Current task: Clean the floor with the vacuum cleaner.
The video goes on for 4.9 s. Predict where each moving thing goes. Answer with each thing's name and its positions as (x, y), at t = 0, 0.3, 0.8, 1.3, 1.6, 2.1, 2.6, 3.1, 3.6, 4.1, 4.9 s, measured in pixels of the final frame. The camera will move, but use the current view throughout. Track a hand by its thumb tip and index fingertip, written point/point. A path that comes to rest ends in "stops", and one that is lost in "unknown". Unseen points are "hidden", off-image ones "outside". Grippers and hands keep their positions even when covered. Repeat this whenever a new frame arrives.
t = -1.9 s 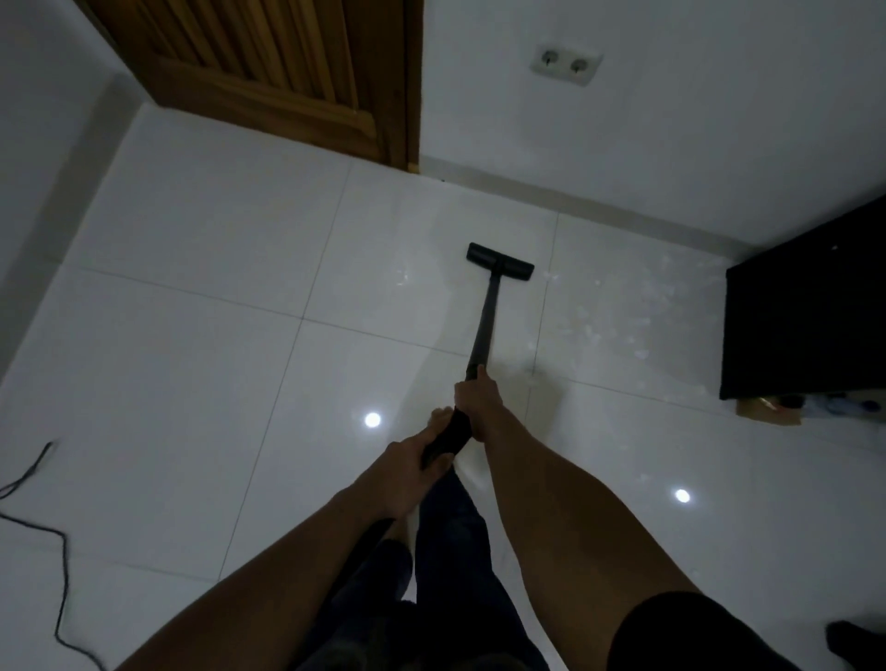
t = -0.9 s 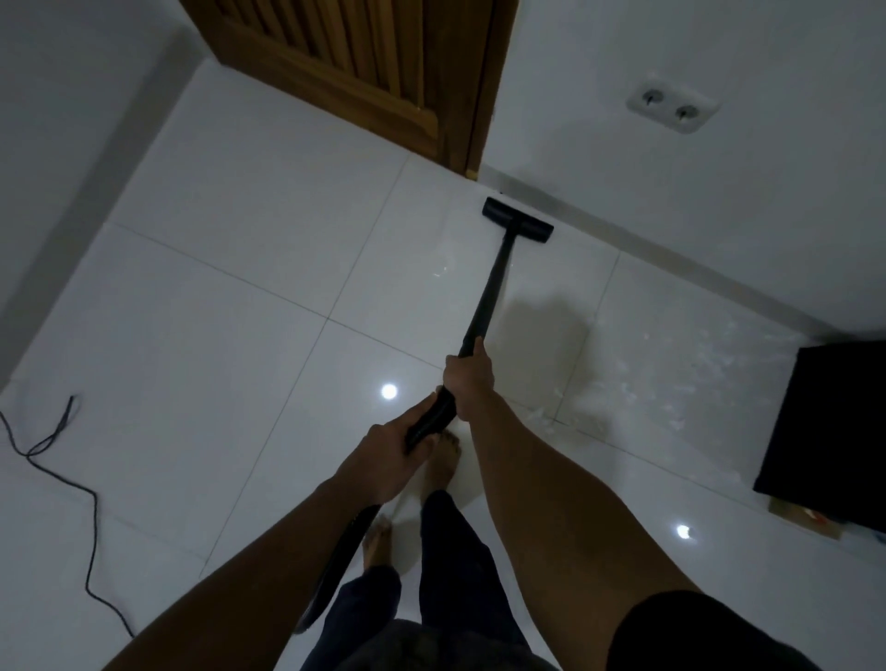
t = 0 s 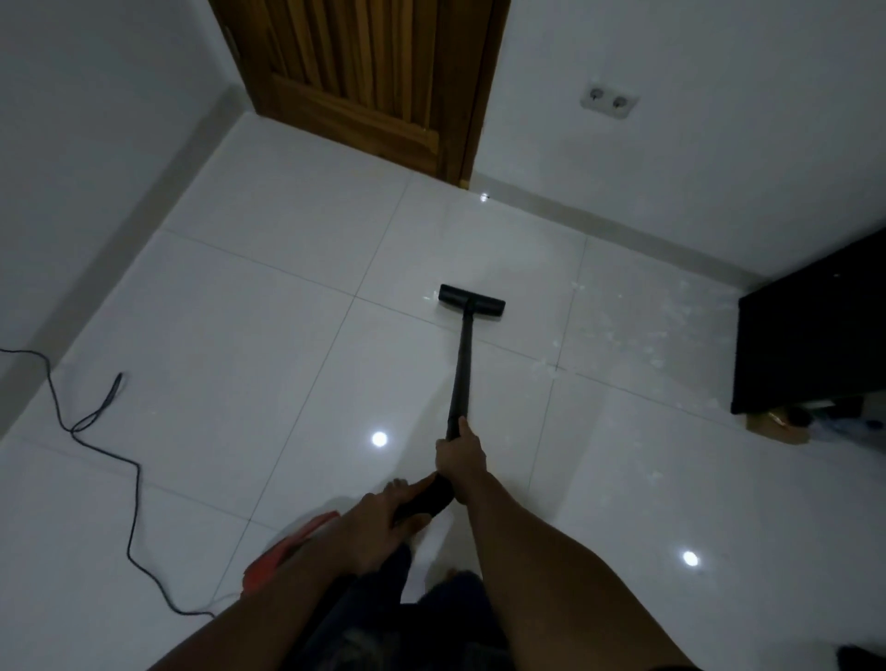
black vacuum wand with floor nozzle: (461, 387) (490, 485) outside outside outside outside outside outside outside (596, 655) (624, 451)
red canister vacuum cleaner: (287, 553) (287, 553) outside outside outside (301, 602) stops
left hand: (430, 512)/(440, 486) (447, 652)/(453, 594) outside outside outside outside outside outside outside outside (611, 554)/(601, 525)
right hand: (443, 443)/(465, 417) (465, 543)/(487, 501) outside outside outside outside outside outside outside outside/(581, 652) (589, 493)/(608, 471)

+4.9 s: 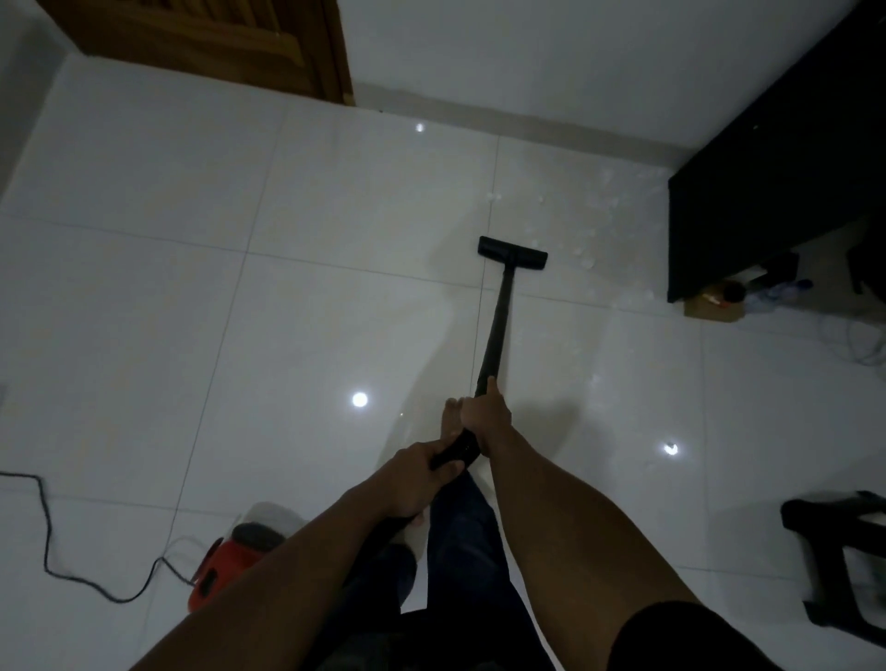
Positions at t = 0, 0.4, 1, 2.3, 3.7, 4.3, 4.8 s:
black vacuum wand with floor nozzle: (494, 346) (511, 250) (528, 164) (516, 340) outside outside outside
red canister vacuum cleaner: (231, 570) (231, 570) (231, 570) (231, 570) outside outside outside
left hand: (468, 457)/(466, 430) (495, 347)/(491, 337) (513, 233)/(503, 219) (478, 502)/(478, 453) outside outside outside
right hand: (470, 400)/(494, 373) (492, 319)/(509, 293) (508, 224)/(524, 208) (483, 406)/(511, 371) outside outside outside

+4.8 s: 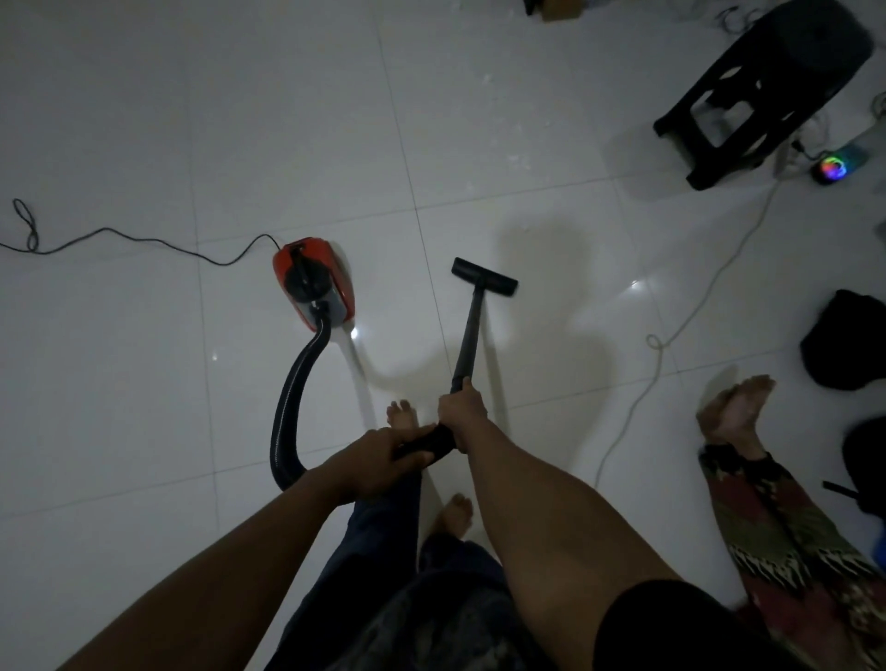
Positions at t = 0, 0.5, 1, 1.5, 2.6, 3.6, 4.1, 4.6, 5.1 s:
black vacuum wand with floor nozzle: (465, 357) (488, 265) (501, 215) (516, 143) (459, 2) outside outside outside outside
red canister vacuum cleaner: (313, 282) (318, 216) (310, 288) stops
left hand: (430, 449)/(439, 417) (453, 334)/(454, 314) (505, 280)/(499, 277) (529, 199)/(516, 193) (463, 23)/(461, 30) outside outside outside outside
right hand: (446, 401)/(468, 374) (468, 315)/(490, 297) (493, 273)/(507, 253) (513, 199)/(519, 180) (462, 63)/(466, 52) outside outside outside outside

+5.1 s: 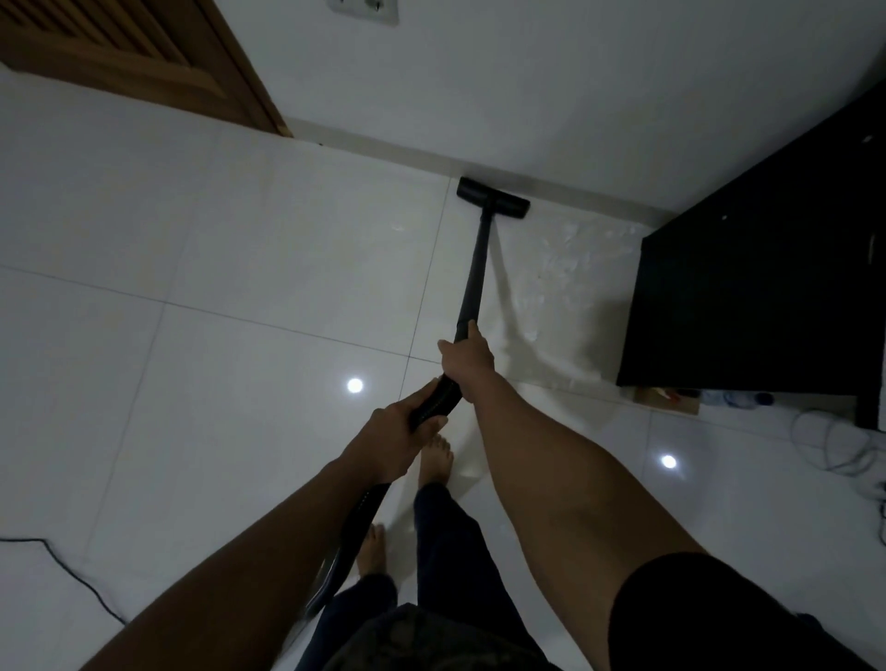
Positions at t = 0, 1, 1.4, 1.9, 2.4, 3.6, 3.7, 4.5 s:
black vacuum wand with floor nozzle: (473, 293) (424, 633) outside outside outside outside outside outside
red canister vacuum cleaner: outside outside outside outside outside outside outside (267, 664)
left hand: (443, 412)/(437, 372) outside outside outside outside outside outside outside
right hand: (445, 342)/(475, 318) outside/(434, 621) outside outside outside outside outside outside

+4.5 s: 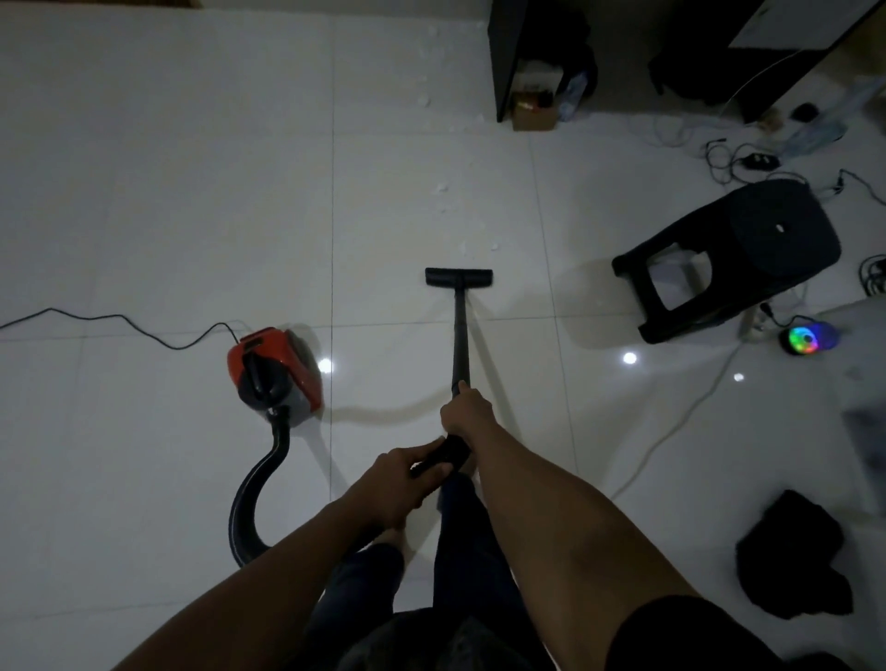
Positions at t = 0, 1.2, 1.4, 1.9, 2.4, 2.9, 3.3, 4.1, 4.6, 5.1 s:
black vacuum wand with floor nozzle: (461, 357) (458, 148) (439, 110) (423, 36) outside outside outside outside outside outside
left hand: (449, 459)/(445, 429) (467, 208)/(457, 198) (443, 158)/(434, 148) (428, 69)/(421, 65) outside outside outside outside outside outside
right hand: (453, 409)/(464, 376) (461, 200)/(465, 183) (439, 162)/(446, 149) (422, 92)/(433, 84) (418, 20)/(427, 14) outside outside outside outside outside

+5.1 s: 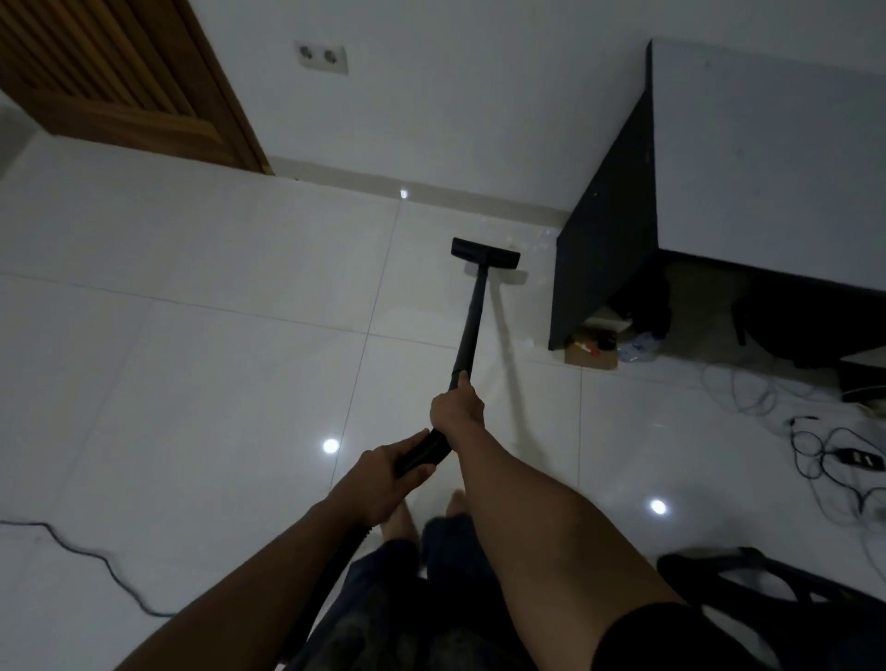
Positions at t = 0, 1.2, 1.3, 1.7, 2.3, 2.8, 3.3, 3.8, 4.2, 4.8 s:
black vacuum wand with floor nozzle: (468, 346) outside outside outside outside outside outside outside (564, 653) (562, 501)
red canister vacuum cleaner: hidden outside outside outside outside (283, 634) stops
left hand: (430, 462)/(425, 423) outside outside outside outside outside outside outside outside (578, 641)/(559, 605)
right hand: (446, 400)/(468, 368) outside outside outside outside outside outside outside outside/(560, 667) (547, 549)/(559, 519)

